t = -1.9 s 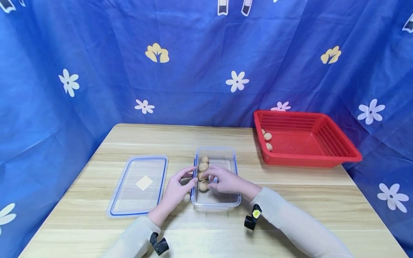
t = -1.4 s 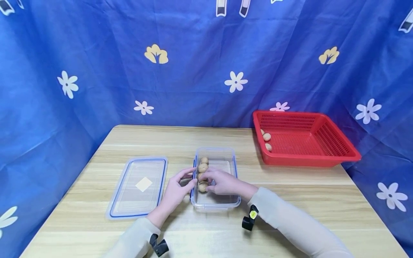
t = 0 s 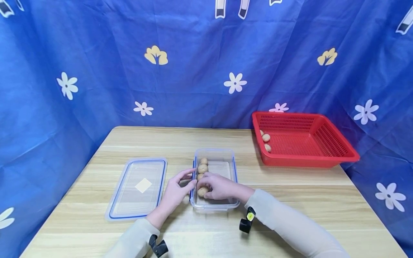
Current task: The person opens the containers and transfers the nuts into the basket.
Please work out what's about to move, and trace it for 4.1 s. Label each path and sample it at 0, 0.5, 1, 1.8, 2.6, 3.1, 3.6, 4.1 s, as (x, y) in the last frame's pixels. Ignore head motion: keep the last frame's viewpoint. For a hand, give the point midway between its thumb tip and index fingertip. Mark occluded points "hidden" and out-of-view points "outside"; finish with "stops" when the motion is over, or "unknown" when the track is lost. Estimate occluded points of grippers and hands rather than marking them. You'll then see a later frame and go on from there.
light brown walnut: (203, 192) (205, 188) (207, 182) (212, 178) (220, 170) (225, 166) (231, 163) (240, 158)
right hand: (191, 194) (192, 190) (194, 185) (198, 180) (207, 172) (212, 168) (219, 164) (226, 159)

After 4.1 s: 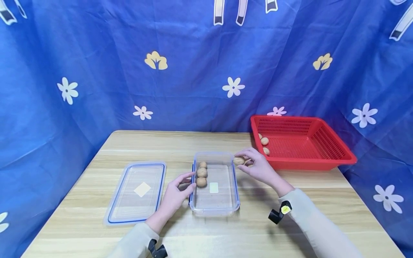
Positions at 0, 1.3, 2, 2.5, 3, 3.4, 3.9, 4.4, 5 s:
light brown walnut: (239, 161) (265, 151) (284, 144) (291, 142) (293, 143) (277, 149) stops
right hand: (226, 162) (252, 151) (272, 143) (279, 142) (282, 142) (284, 142) (281, 141) (276, 139) (268, 140)

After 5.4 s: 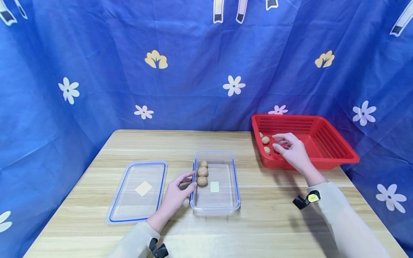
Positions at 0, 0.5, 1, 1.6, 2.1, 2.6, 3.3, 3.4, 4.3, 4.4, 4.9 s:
right hand: (263, 141) (255, 144) (247, 148) (238, 152) (227, 158) (220, 161) (212, 165) (210, 166) (198, 172) (197, 172) (192, 173)

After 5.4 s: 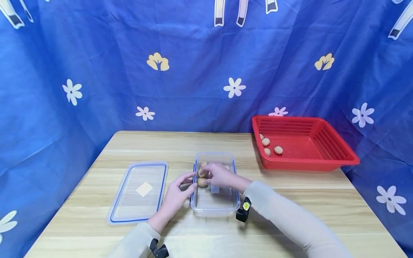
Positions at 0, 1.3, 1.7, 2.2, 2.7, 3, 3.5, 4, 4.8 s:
brown walnut: (203, 183) (202, 186) (204, 182) (205, 179) (207, 176) (208, 174) (213, 170) (220, 164) (232, 157)
right hand: (191, 180) (190, 188) (191, 184) (191, 180) (193, 177) (194, 175) (199, 171) (207, 166) (220, 157)

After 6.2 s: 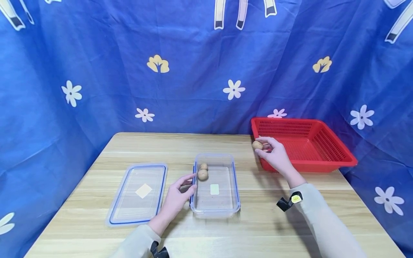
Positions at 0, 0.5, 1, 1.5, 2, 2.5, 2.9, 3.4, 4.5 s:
brown walnut: (257, 145) (266, 144) (281, 142) (292, 140) (296, 142) (287, 159) stops
right hand: (246, 145) (256, 143) (270, 140) (281, 139) (285, 141) (286, 141) (284, 142) (277, 141) (259, 143)

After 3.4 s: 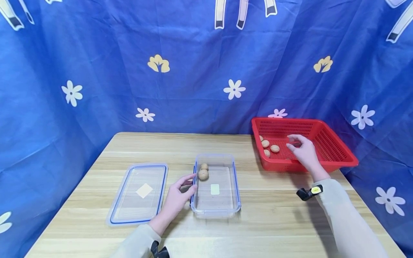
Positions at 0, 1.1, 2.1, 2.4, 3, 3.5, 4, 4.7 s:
right hand: (277, 140) (260, 143) (243, 149) (239, 152) (229, 155) (221, 158) (213, 159) (203, 160)

